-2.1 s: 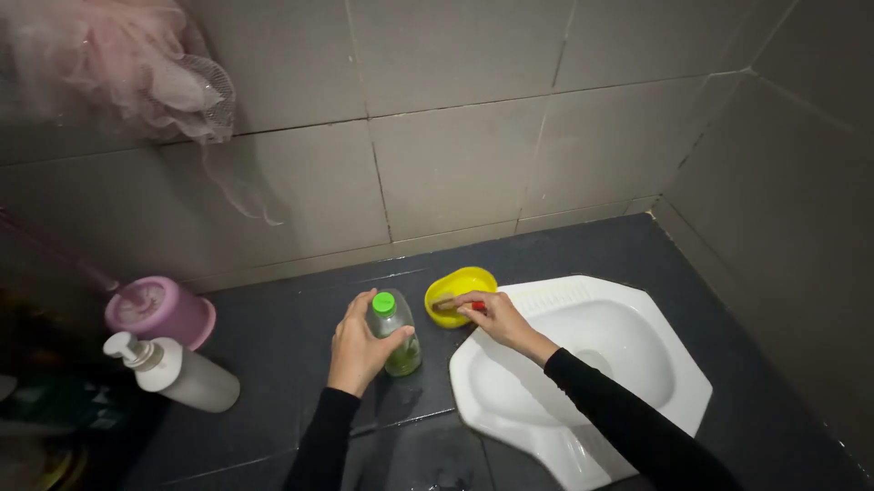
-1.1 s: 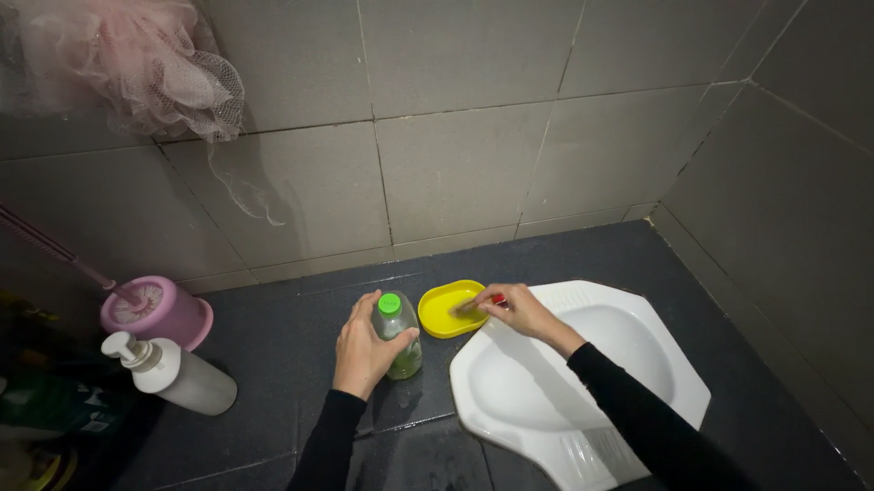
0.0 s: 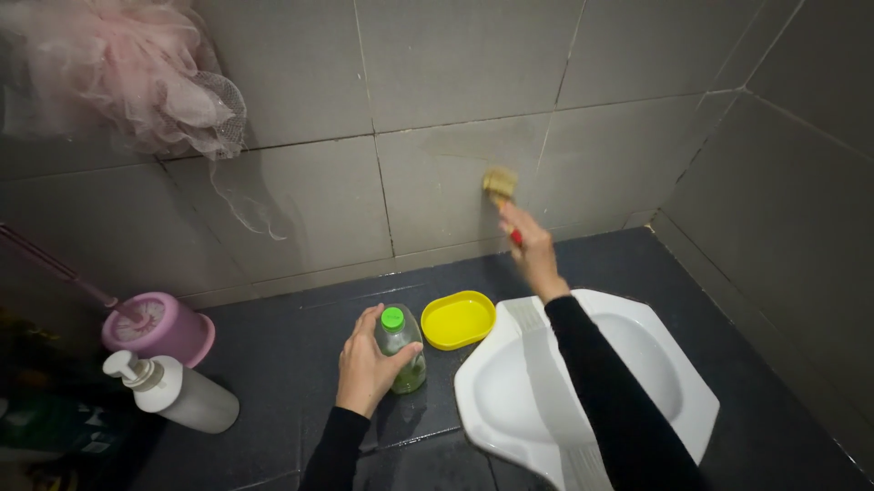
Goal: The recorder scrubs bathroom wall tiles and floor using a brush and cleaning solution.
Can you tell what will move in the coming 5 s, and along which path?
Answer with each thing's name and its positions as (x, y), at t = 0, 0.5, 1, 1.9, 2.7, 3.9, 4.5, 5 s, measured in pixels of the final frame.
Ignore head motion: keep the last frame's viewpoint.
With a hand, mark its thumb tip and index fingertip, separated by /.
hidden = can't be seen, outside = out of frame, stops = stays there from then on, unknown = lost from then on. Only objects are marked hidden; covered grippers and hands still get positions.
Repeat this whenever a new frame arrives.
wooden paintbrush with red tip: (504, 202) (511, 256) (566, 149) (492, 222) (438, 203) (417, 212) (422, 229) (462, 232)
right hand: (504, 228)/(503, 209) (514, 265)/(503, 255) (563, 178)/(564, 158) (501, 231)/(498, 220) (446, 223)/(445, 209) (445, 240)/(430, 228) (442, 265)/(431, 255) (470, 263)/(463, 248)

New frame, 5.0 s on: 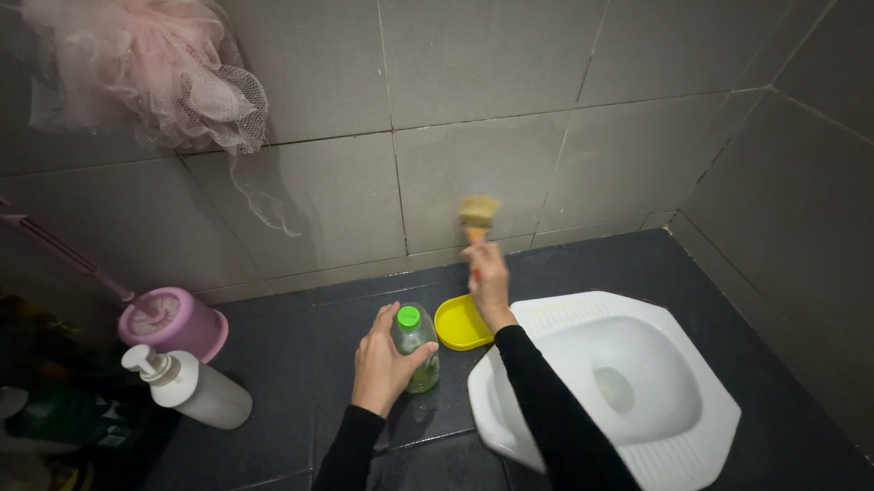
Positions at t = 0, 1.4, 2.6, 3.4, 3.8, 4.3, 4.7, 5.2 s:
wooden paintbrush with red tip: (477, 229) (480, 255) (489, 258) (561, 263) (555, 287) (594, 279) (534, 285) (576, 263)
right hand: (484, 261)/(477, 246) (481, 273)/(476, 266) (505, 265)/(497, 257) (578, 258)/(579, 257) (564, 283)/(567, 281) (594, 275)/(598, 278) (554, 278)/(558, 280) (574, 263)/(576, 267)

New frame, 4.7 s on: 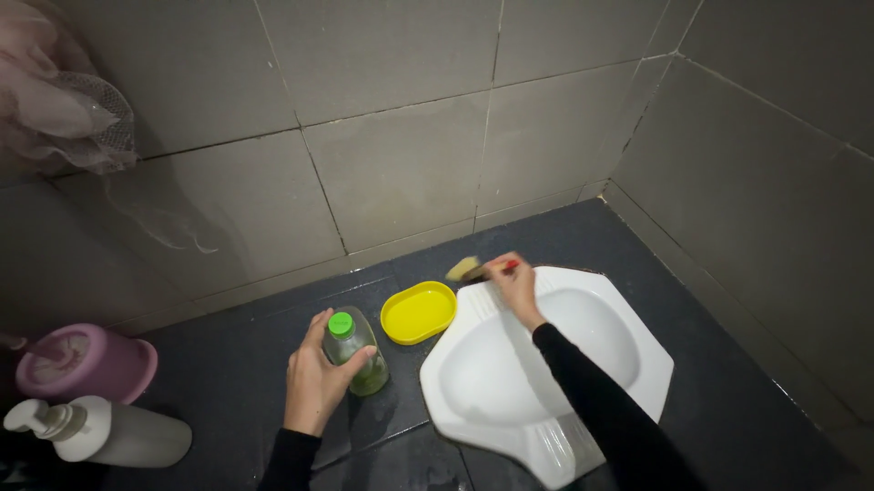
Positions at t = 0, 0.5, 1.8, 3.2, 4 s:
wooden paintbrush with red tip: (478, 269) (516, 243) (458, 270) (318, 282) (321, 276)
clear bottle with green cap: (356, 352) (356, 351) (282, 388) (261, 394) (259, 393)
yellow oval dish: (418, 312) (418, 312) (433, 266) (438, 272) (438, 272)
left hand: (370, 349)/(327, 310) (368, 350)/(325, 311) (307, 388)/(249, 345) (287, 395)/(234, 349) (286, 398)/(234, 349)
right hand: (496, 260)/(501, 261) (514, 243)/(516, 246) (462, 270)/(467, 268) (344, 292)/(323, 283) (343, 279)/(333, 276)

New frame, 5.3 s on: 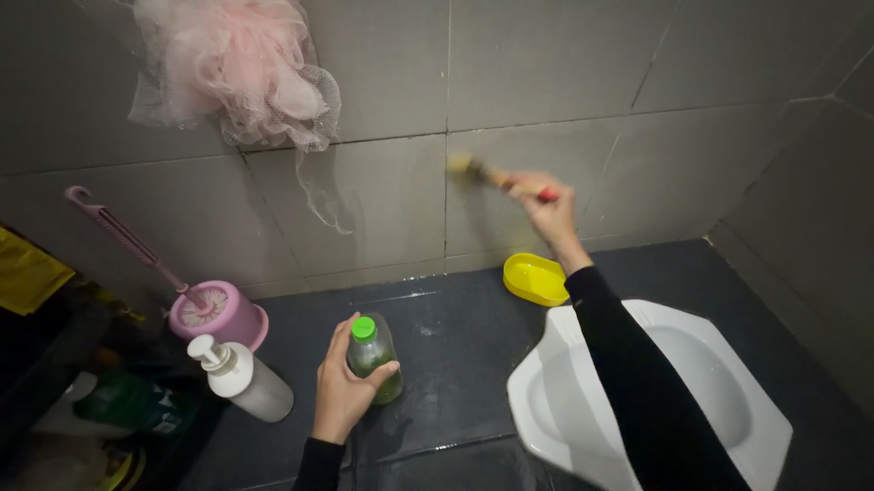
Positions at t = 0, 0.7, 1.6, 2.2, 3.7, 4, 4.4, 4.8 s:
wooden paintbrush with red tip: (494, 177) (460, 175) (478, 190) (429, 185) (387, 295) (456, 278) (403, 217) (428, 212)
right hand: (508, 202)/(504, 194) (482, 183)/(481, 171) (490, 207)/(489, 196) (446, 204)/(446, 192) (401, 312)/(378, 292) (464, 297)/(445, 278) (415, 231)/(409, 221) (442, 230)/(441, 229)

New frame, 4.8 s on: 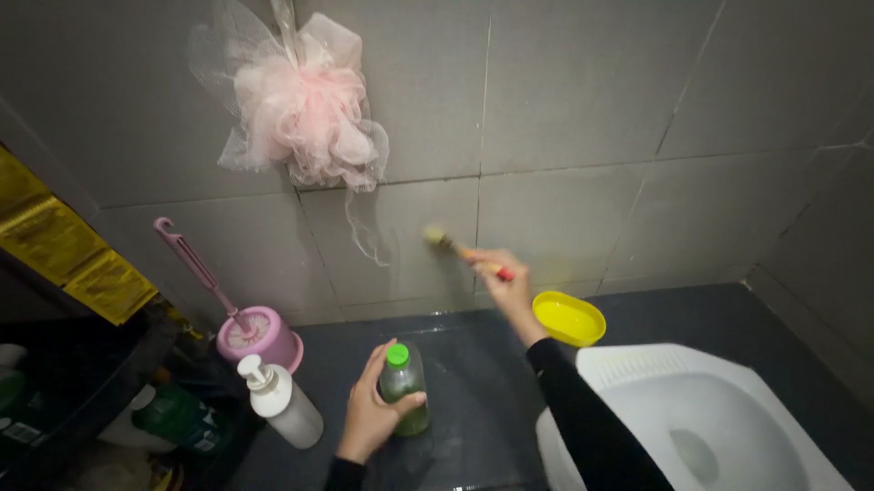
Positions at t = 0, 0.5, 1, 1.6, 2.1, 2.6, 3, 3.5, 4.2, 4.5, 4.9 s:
wooden paintbrush with red tip: (462, 251) (518, 240) (509, 268) (438, 277) (548, 293) (555, 343) (578, 335) (593, 336) (611, 327) (693, 325) (680, 342)
clear bottle with green cap: (404, 389) (426, 394) (423, 394) (423, 393) (426, 393) (430, 398) (430, 399) (433, 393) (515, 366) (541, 356) (544, 358)
left hand: (423, 397)/(396, 341) (446, 395)/(422, 343) (443, 393)/(418, 344) (442, 392)/(417, 343) (444, 392)/(418, 344) (450, 388)/(415, 346) (451, 389)/(413, 348) (453, 383)/(415, 343) (534, 357)/(495, 319) (562, 345)/(523, 311) (564, 347)/(526, 312)
right hand: (475, 268)/(474, 267) (531, 258)/(527, 249) (523, 273)/(522, 265) (447, 283)/(442, 274) (555, 303)/(555, 295) (563, 353)/(552, 341) (588, 349)/(570, 334) (596, 352)/(584, 328) (620, 342)/(605, 323) (708, 329)/(701, 324) (714, 340)/(706, 341)

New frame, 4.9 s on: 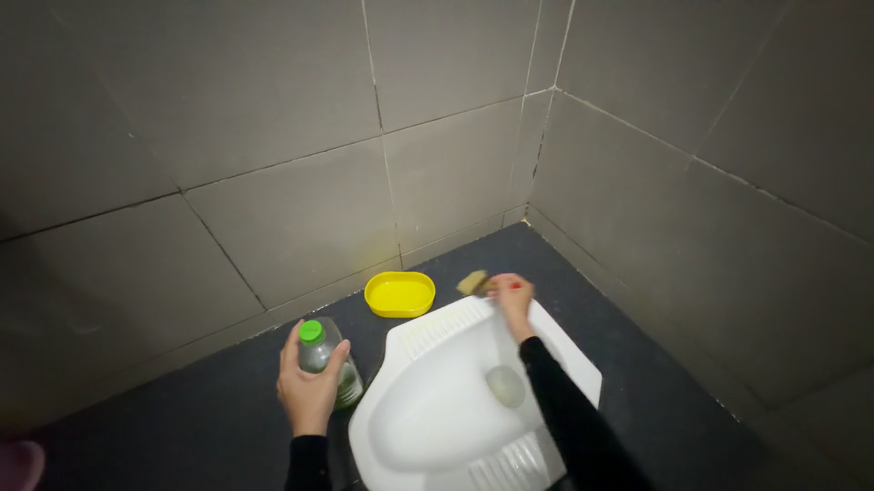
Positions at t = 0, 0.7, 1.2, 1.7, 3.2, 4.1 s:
wooden paintbrush with red tip: (485, 285) (528, 254) (495, 261) (534, 295) (645, 419) (623, 438)
left hand: (346, 345)/(302, 322) (342, 351)/(298, 329) (340, 349)/(297, 328) (341, 350)/(299, 330) (353, 356)/(276, 341) (551, 451)/(554, 432)
right hand: (508, 275)/(503, 278) (532, 255)/(530, 247) (503, 278)/(495, 271) (544, 317)/(533, 306) (665, 462)/(639, 430) (652, 428)/(641, 430)

